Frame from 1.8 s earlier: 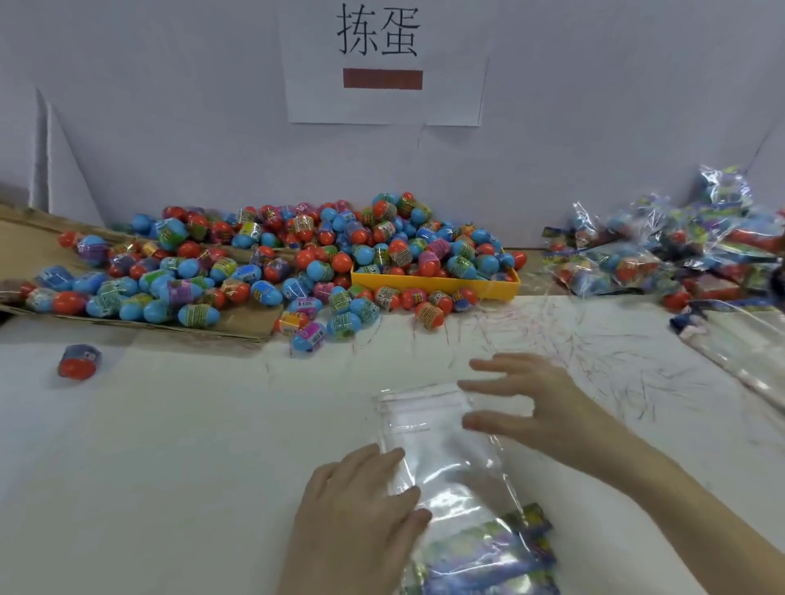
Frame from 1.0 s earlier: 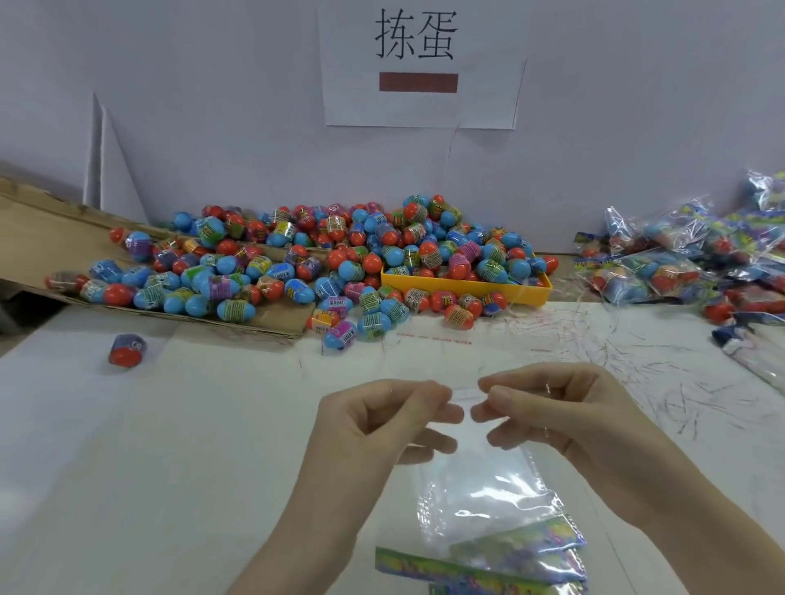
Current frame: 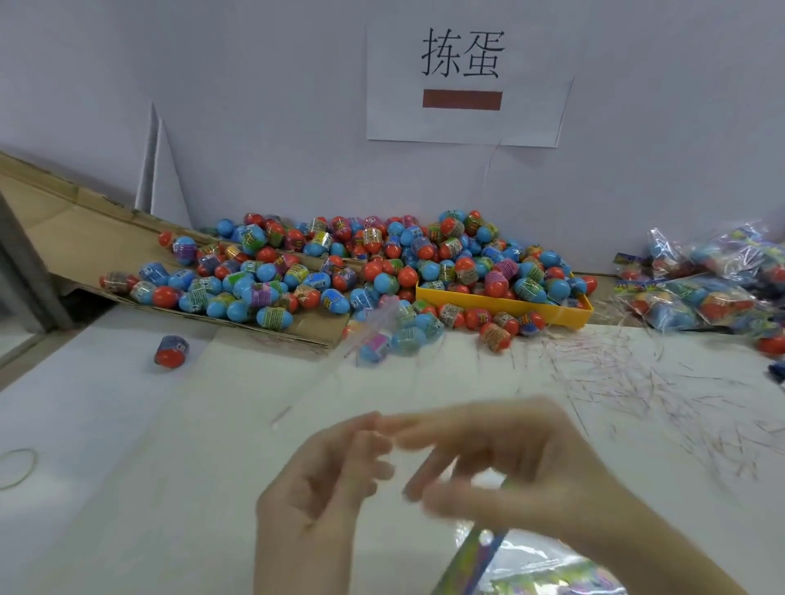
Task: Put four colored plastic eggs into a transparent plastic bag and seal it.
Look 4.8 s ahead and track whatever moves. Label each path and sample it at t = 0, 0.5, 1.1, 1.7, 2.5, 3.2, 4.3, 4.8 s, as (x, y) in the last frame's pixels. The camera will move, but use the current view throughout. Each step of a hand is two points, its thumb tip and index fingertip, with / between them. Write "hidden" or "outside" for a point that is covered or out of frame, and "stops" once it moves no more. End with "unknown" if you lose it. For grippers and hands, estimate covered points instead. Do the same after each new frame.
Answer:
clear plastic bag with colorful header: (405, 454) (341, 470) (396, 422) (425, 430) (456, 498) (425, 508) (439, 473) (449, 469)
blue egg with green wrapper: (408, 339) (408, 337) (449, 322) (443, 386) (430, 433) (410, 486) (414, 479) (422, 480)
red egg with brown wrapper: (494, 336) (494, 336) (494, 336) (494, 336) (494, 336) (494, 336) (476, 282) (478, 387)
left hand: (393, 424)/(388, 428) (358, 449)/(333, 424) (432, 413)/(416, 391) (469, 429)/(448, 404) (461, 456)/(465, 441) (452, 470)/(460, 432) (450, 464)/(435, 413) (479, 476)/(452, 398)
right hand: (426, 483)/(391, 416) (401, 338)/(394, 310) (420, 364)/(433, 300) (455, 408)/(430, 365) (422, 472)/(405, 401) (404, 452)/(417, 412) (485, 291)/(477, 264) (473, 395)/(432, 377)

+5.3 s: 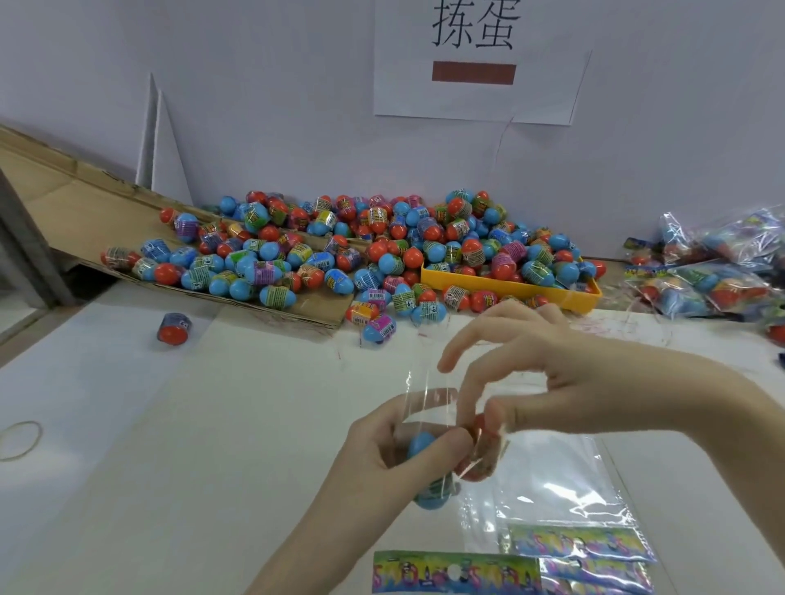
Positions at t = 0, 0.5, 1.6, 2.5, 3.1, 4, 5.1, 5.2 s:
clear plastic bag with colorful header: (451, 466) (429, 455) (436, 452) (427, 461) (422, 463) (430, 466) (438, 480) (438, 481)
blue egg with green wrapper: (429, 472) (403, 464) (411, 472) (408, 492) (404, 488) (406, 495) (412, 513) (413, 513)
red egg with brown wrapper: (477, 449) (442, 458) (451, 470) (444, 487) (439, 484) (443, 495) (454, 520) (454, 520)
blue egg with green wrapper: (429, 313) (429, 313) (428, 363) (407, 436) (403, 433) (405, 436) (408, 446) (411, 448)
blue egg with purple wrapper: (379, 329) (379, 329) (379, 329) (379, 329) (411, 287) (454, 430) (451, 462) (453, 462)
left hand: (467, 450)/(464, 400) (432, 445)/(426, 396) (444, 451)/(436, 398) (454, 424)/(442, 403) (440, 428)/(440, 411) (461, 444)/(446, 403) (440, 442)/(438, 414) (434, 429)/(434, 399)
right hand: (482, 430)/(461, 437) (432, 293)/(431, 279) (408, 364)/(398, 331) (395, 311)/(390, 328) (395, 280)/(405, 277) (437, 394)/(425, 418) (452, 416)/(455, 366) (456, 405)/(453, 370)

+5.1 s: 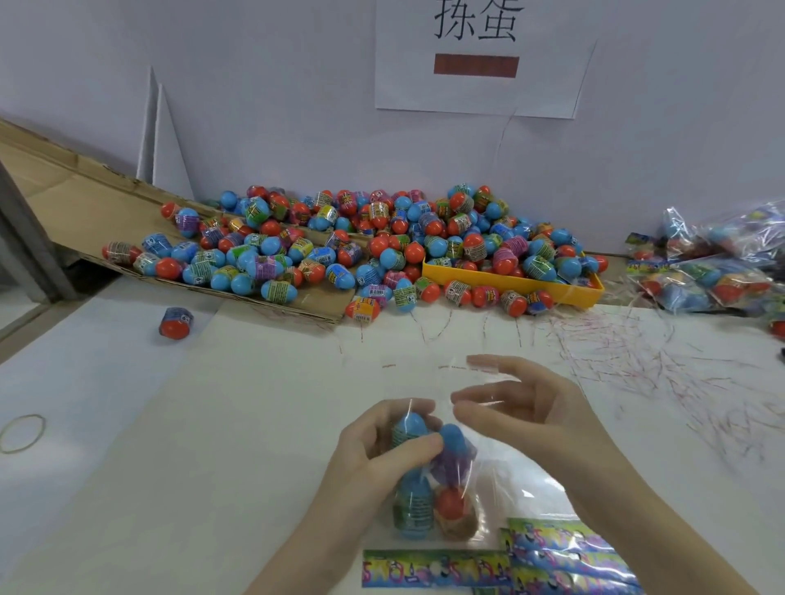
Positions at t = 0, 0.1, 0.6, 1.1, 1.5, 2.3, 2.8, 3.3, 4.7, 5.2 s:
clear plastic bag with colorful header: (439, 472) (439, 473) (435, 474) (436, 479) (439, 481) (430, 479) (435, 486) (436, 491) (431, 471) (428, 460)
blue egg with green wrapper: (413, 505) (415, 505) (412, 499) (413, 504) (414, 506) (407, 511) (411, 513) (414, 525) (416, 497) (410, 486)
red egg with brown wrapper: (455, 512) (455, 511) (454, 506) (452, 507) (453, 508) (445, 508) (450, 511) (452, 520) (450, 479) (449, 481)
blue egg with green wrapper: (410, 439) (412, 441) (414, 445) (419, 448) (428, 451) (410, 451) (421, 457) (422, 467) (407, 449) (403, 442)
blue egg with purple wrapper: (453, 455) (454, 454) (451, 451) (446, 453) (449, 456) (434, 452) (444, 455) (442, 461) (431, 431) (434, 430)
left hand: (442, 435)/(440, 407) (436, 421)/(436, 392) (409, 383)/(430, 379) (415, 384)/(442, 400) (413, 391)/(429, 408) (397, 386)/(432, 404) (423, 397)/(455, 400) (416, 408)/(440, 400) (367, 383)/(412, 400) (370, 373)/(417, 392)
right hand: (453, 409)/(457, 359) (457, 398)/(454, 364) (427, 375)/(424, 354) (428, 380)/(421, 381) (422, 360)/(442, 383) (467, 321)/(462, 335) (410, 374)/(398, 367) (411, 383)/(398, 386) (670, 253)/(632, 258) (589, 277)/(580, 257)

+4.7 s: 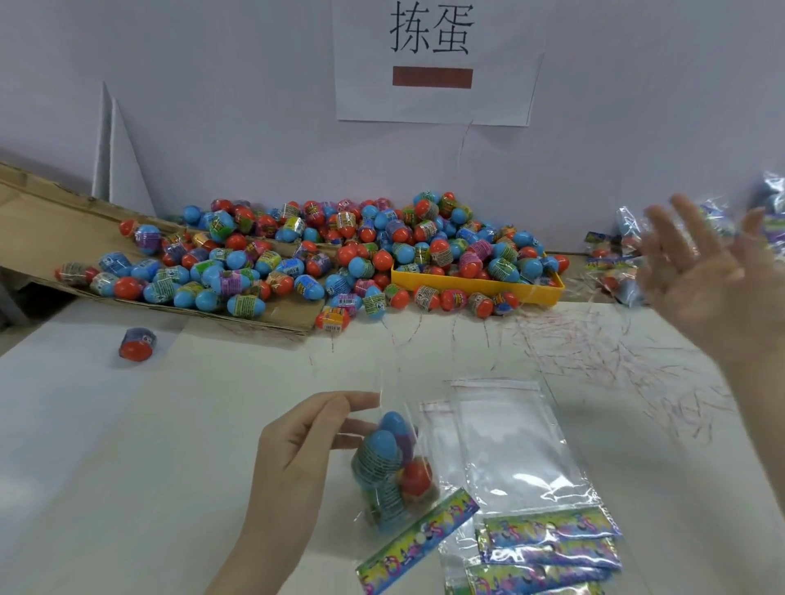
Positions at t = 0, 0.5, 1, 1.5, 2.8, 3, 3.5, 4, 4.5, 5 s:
clear plastic bag with colorful header: (399, 476) (397, 466) (399, 460) (394, 463) (392, 468) (396, 468) (394, 468) (398, 479) (393, 482) (397, 505)
blue egg with green wrapper: (385, 503) (380, 493) (380, 486) (380, 491) (379, 497) (385, 490) (380, 491) (384, 505) (375, 509) (383, 519)
red egg with brown wrapper: (418, 482) (417, 485) (418, 480) (418, 484) (417, 491) (422, 488) (420, 490) (425, 505) (417, 511) (424, 517)
blue egg with green wrapper: (375, 456) (371, 450) (375, 442) (371, 437) (371, 439) (371, 437) (371, 440) (373, 453) (366, 455) (371, 462)
blue egg with purple wrapper: (399, 437) (402, 436) (408, 432) (407, 433) (410, 437) (410, 435) (409, 437) (411, 448) (403, 451) (409, 456)
left hand: (334, 393)/(377, 407) (337, 383)/(383, 399) (349, 382)/(390, 384) (412, 459)/(373, 360) (419, 460)/(396, 401) (356, 415)/(384, 399) (347, 404)/(380, 402) (345, 419)/(361, 413) (341, 421)/(355, 414) (341, 441)/(353, 421)
right hand: (615, 251)/(583, 257) (543, 277)/(536, 258) (435, 387)/(412, 356) (424, 396)/(409, 372) (440, 392)/(427, 395) (445, 389)/(434, 395) (443, 411)/(425, 400) (447, 428)/(430, 412) (440, 427)/(430, 416) (450, 431)/(442, 415)

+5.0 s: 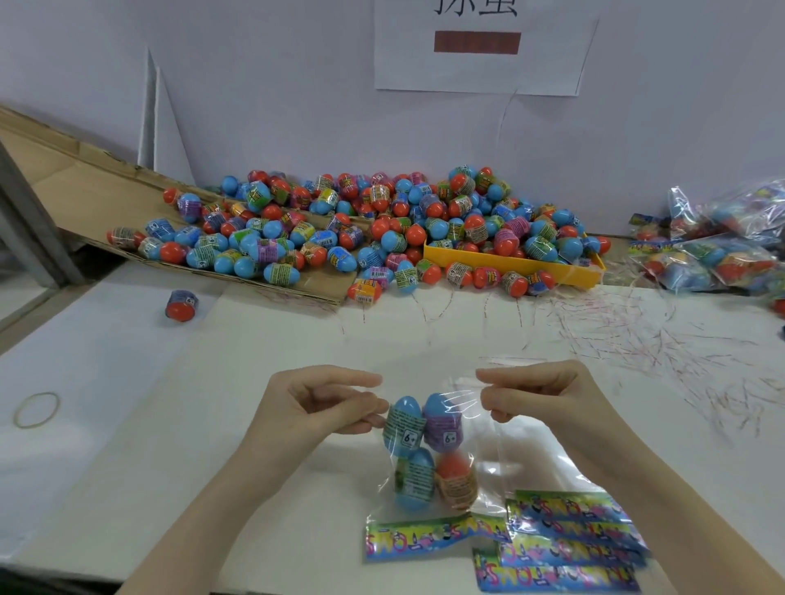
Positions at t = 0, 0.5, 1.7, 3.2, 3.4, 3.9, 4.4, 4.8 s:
clear plastic bag with colorful header: (433, 464) (425, 479) (429, 491) (705, 257) stops
blue egg with green wrapper: (415, 480) (402, 490) (411, 502) hidden hidden hidden hidden hidden
red egg with brown wrapper: (455, 481) (443, 490) (457, 511) hidden hidden hidden hidden hidden
clear plastic bag with colorful header: (547, 444) (547, 444) (547, 444) (548, 435) (574, 411) (510, 417) (506, 396) (456, 355)
left hand: (374, 404)/(389, 384) (355, 422)/(374, 415) (407, 451)/(389, 371) (521, 492)/(506, 492) (513, 399)/(509, 411) (509, 372)/(527, 356) (558, 412)/(502, 392) (469, 381)/(484, 391)
right hand: (482, 402)/(476, 385) (482, 420)/(476, 430) (352, 482)/(392, 418) (526, 448)/(520, 433) (557, 415)/(550, 396) (574, 418)/(554, 309) (548, 364)/(591, 277) (458, 452)/(514, 332)

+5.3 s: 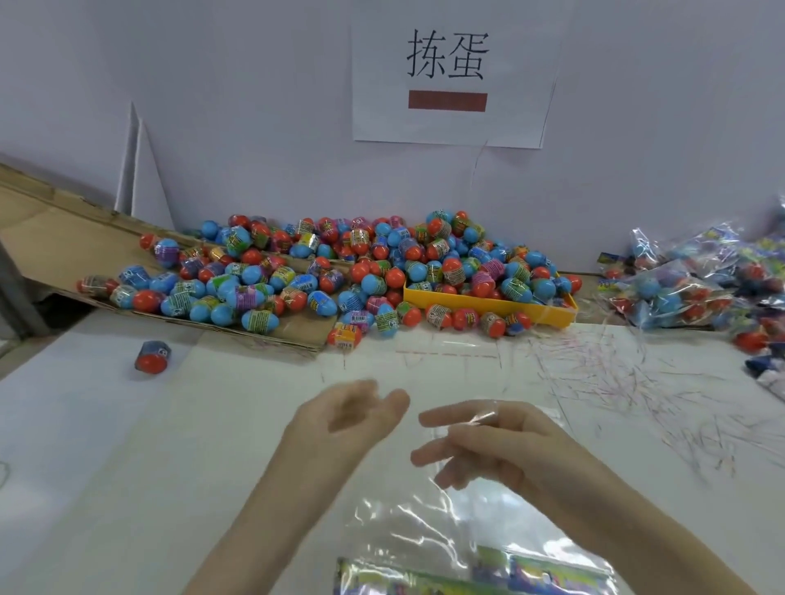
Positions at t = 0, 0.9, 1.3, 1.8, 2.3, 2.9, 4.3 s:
clear plastic bag with colorful header: (423, 485) (410, 437) (412, 445) (423, 435) (442, 477) (422, 433) (432, 437)
red egg with dark printed wrapper: (492, 325) (483, 285) (429, 351) (403, 394) (396, 453) (398, 437) (405, 446)
red egg with pink wrapper: (465, 319) (465, 319) (465, 319) (465, 319) (465, 319) (465, 319) (431, 350)
left hand: (415, 393)/(398, 382) (407, 418)/(399, 402) (432, 425)/(414, 408) (436, 432)/(424, 407) (430, 431)/(428, 442) (423, 440)/(427, 415) (437, 461)/(438, 410)
right hand: (445, 428)/(418, 422) (477, 281)/(470, 274) (415, 379)/(421, 329) (388, 412)/(381, 366) (392, 474)/(383, 424) (464, 274)/(461, 279) (433, 375)/(402, 329)

